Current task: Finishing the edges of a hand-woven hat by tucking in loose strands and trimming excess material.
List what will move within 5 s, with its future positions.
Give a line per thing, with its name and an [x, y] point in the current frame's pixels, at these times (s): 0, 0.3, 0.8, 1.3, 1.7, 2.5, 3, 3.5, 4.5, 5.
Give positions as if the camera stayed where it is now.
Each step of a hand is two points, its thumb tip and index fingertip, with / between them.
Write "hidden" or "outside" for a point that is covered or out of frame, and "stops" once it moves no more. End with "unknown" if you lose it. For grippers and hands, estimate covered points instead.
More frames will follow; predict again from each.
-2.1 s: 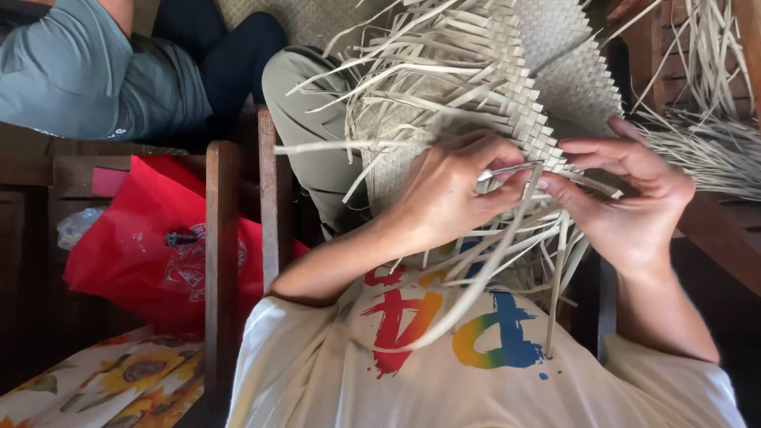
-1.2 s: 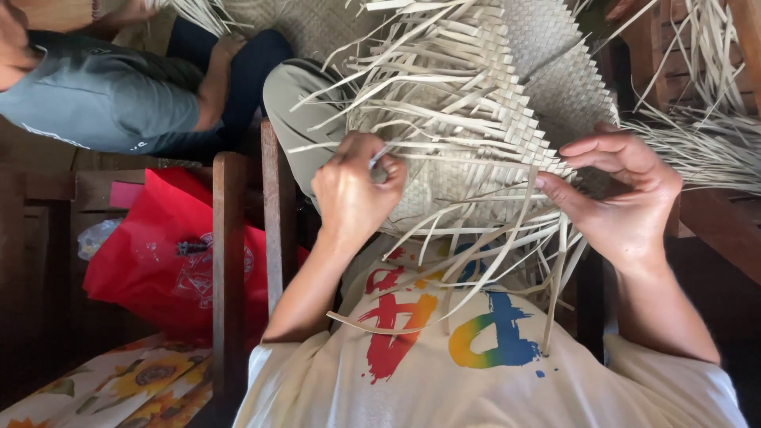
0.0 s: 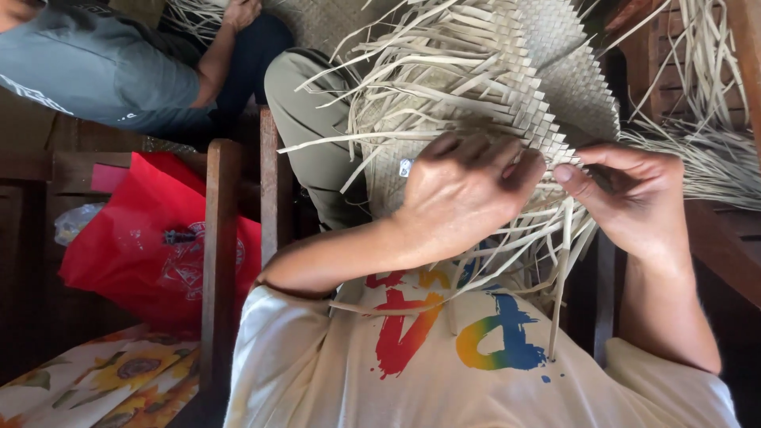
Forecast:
woven straw hat: [490, 119] [490, 121] [491, 121] [490, 119] [495, 117] [493, 116] [489, 117] [483, 114] [537, 95] [481, 100]
small metal weaving tool with white and blue handle: [405, 168] [394, 175] [389, 176] [393, 170] [398, 155] [406, 130] [406, 140] [423, 114] [527, 93] [527, 93]
left hand: [513, 145]/[518, 155] [482, 159]/[499, 164] [486, 151]/[500, 160] [500, 149]/[510, 153] [517, 144]/[526, 157] [483, 151]/[531, 153] [495, 142]/[522, 159] [525, 158]/[529, 158] [441, 126]/[440, 101] [439, 194]/[426, 174]
right hand: [559, 172]/[566, 158] [562, 166]/[565, 154] [559, 169]/[567, 151] [553, 167]/[561, 158] [556, 172]/[564, 151] [562, 174]/[568, 158] [558, 172]/[569, 157] [557, 188]/[564, 166] [667, 112]/[679, 96] unknown

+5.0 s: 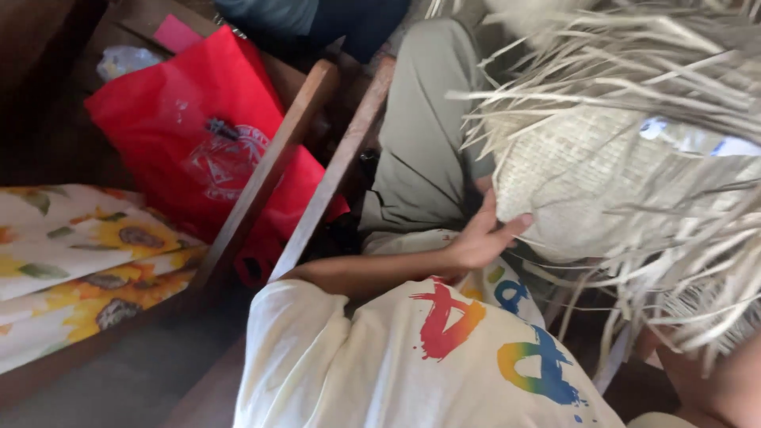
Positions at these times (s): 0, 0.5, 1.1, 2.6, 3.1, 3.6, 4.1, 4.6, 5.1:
woven straw hat: [636, 149] [634, 168] [687, 169] [736, 194] [714, 168] [669, 172] [673, 163] stops
large knife with blue handle: hidden hidden hidden [729, 371] outside [759, 179] [758, 167] outside outside
left hand: [531, 212]/[513, 187] [476, 274]/[485, 272] [702, 207]/[716, 198] outside outside outside outside outside outside

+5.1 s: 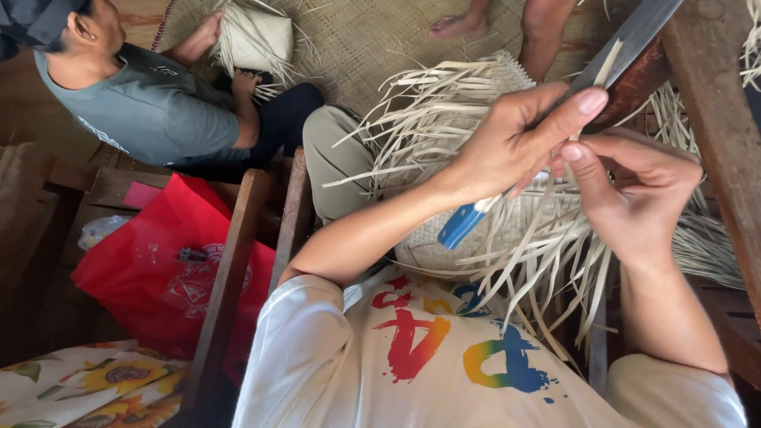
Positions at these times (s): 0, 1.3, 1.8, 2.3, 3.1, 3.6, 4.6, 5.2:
woven straw hat: [482, 166] [482, 166] [515, 168] [524, 177] [526, 170] [519, 168] [498, 166] [504, 167]
large knife with blue handle: [561, 117] [554, 218] [686, 260] outside outside outside stops
small metal weaving tool with white and blue handle: [540, 177] [540, 177] [540, 177] [585, 173] [583, 159] [575, 167] [541, 179] [550, 181]
left hand: [588, 105]/[571, 141] [551, 171]/[531, 148] [580, 205]/[583, 142] [552, 174]/[547, 160] [541, 161]/[533, 160] [552, 204]/[533, 175] [531, 196]/[522, 185] [539, 196]/[524, 194]
right hand: [566, 143]/[564, 148] [592, 193]/[586, 208] unknown

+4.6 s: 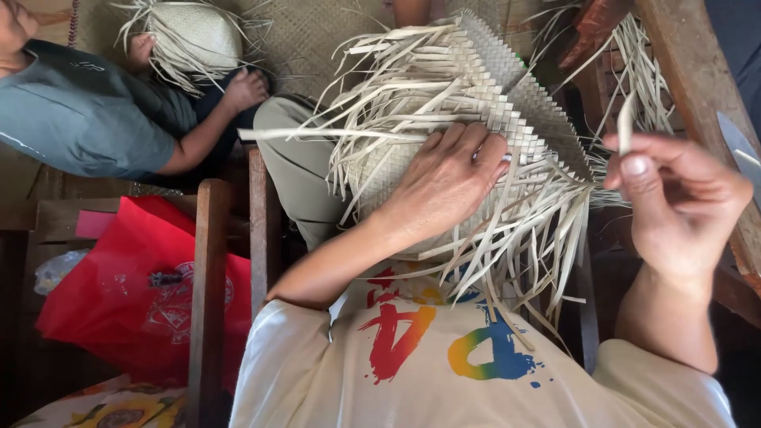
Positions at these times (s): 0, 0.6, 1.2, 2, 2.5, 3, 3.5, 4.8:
woven straw hat: [461, 137] [468, 137] [472, 135] [472, 135] [470, 136] [466, 141] [461, 144] [464, 152]
small metal weaving tool with white and blue handle: [505, 158] [509, 163] [512, 164] [511, 164] [499, 177] [488, 190] [478, 201] [334, 208]
left hand: [500, 164]/[489, 154] [508, 165]/[492, 165] [508, 166]/[496, 162] [508, 166]/[495, 163] [508, 167]/[493, 171] [489, 180]/[493, 186] [465, 201]/[471, 208] [430, 197]/[427, 206]
right hand: [623, 157]/[621, 143] [590, 144]/[560, 122] [593, 152]/[554, 127] [588, 154]/[551, 132] [587, 160]/[560, 160] [519, 189]/[537, 190] [504, 208]/[530, 211] [507, 204]/[523, 188]

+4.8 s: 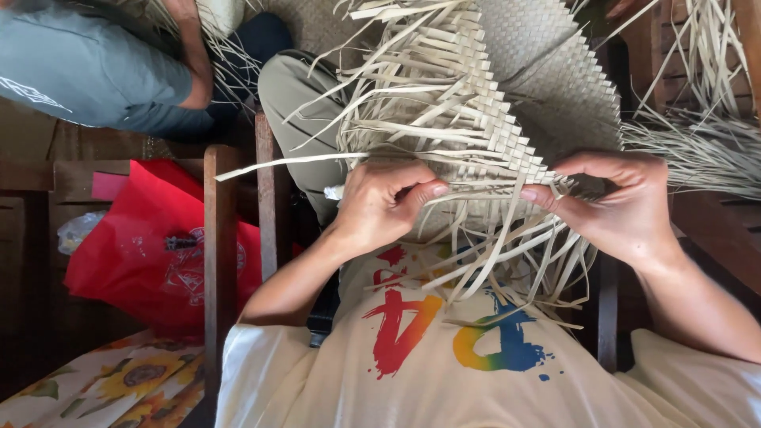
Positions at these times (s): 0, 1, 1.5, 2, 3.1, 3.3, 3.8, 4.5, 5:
small metal weaving tool with white and blue handle: [337, 193] [319, 210] [394, 184] hidden hidden hidden hidden [396, 164] [413, 97]
left hand: [443, 183]/[440, 192] [317, 210]/[378, 191] [504, 181]/[570, 141] [490, 199]/[566, 168] [443, 182]/[505, 174] [462, 176]/[517, 169] [421, 133]/[409, 120] [546, 221]/[534, 166] [505, 105]/[499, 74]
right hand: [530, 191]/[550, 174] [560, 166]/[558, 131] [562, 131]/[565, 144] [556, 167]/[568, 134] [542, 157]/[545, 143] [536, 157]/[547, 146] [533, 165]/[542, 138] [521, 159]/[532, 139] [533, 162]/[542, 152]

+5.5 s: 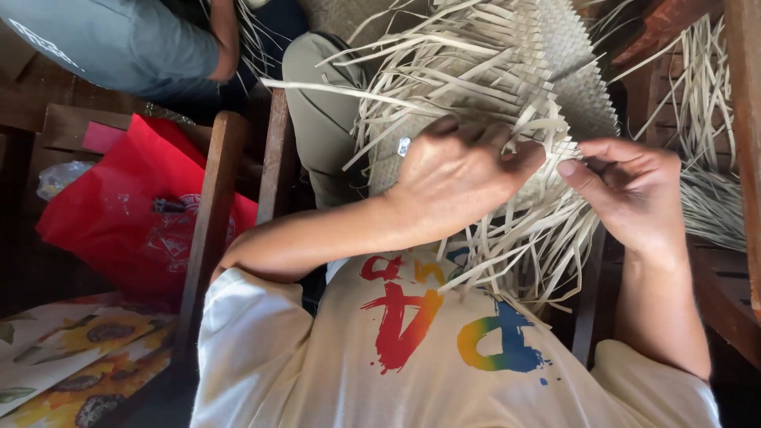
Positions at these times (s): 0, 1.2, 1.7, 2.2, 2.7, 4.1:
woven straw hat: [493, 119] [501, 120] [504, 122] [503, 122] [503, 120] [513, 113]
small metal weaving tool with white and blue handle: [404, 147] hidden hidden [421, 129] [432, 116] [531, 167]
left hand: [491, 138]/[517, 144] [530, 148]/[538, 151] [542, 167]/[537, 162] [487, 142]/[550, 142] [525, 139]/[543, 160] [506, 161]/[524, 163]
right hand: [561, 166]/[568, 148] [564, 170]/[573, 146] [552, 180]/[561, 157] [572, 178]/[580, 159] [568, 179]/[577, 162] [553, 181]/[565, 153]

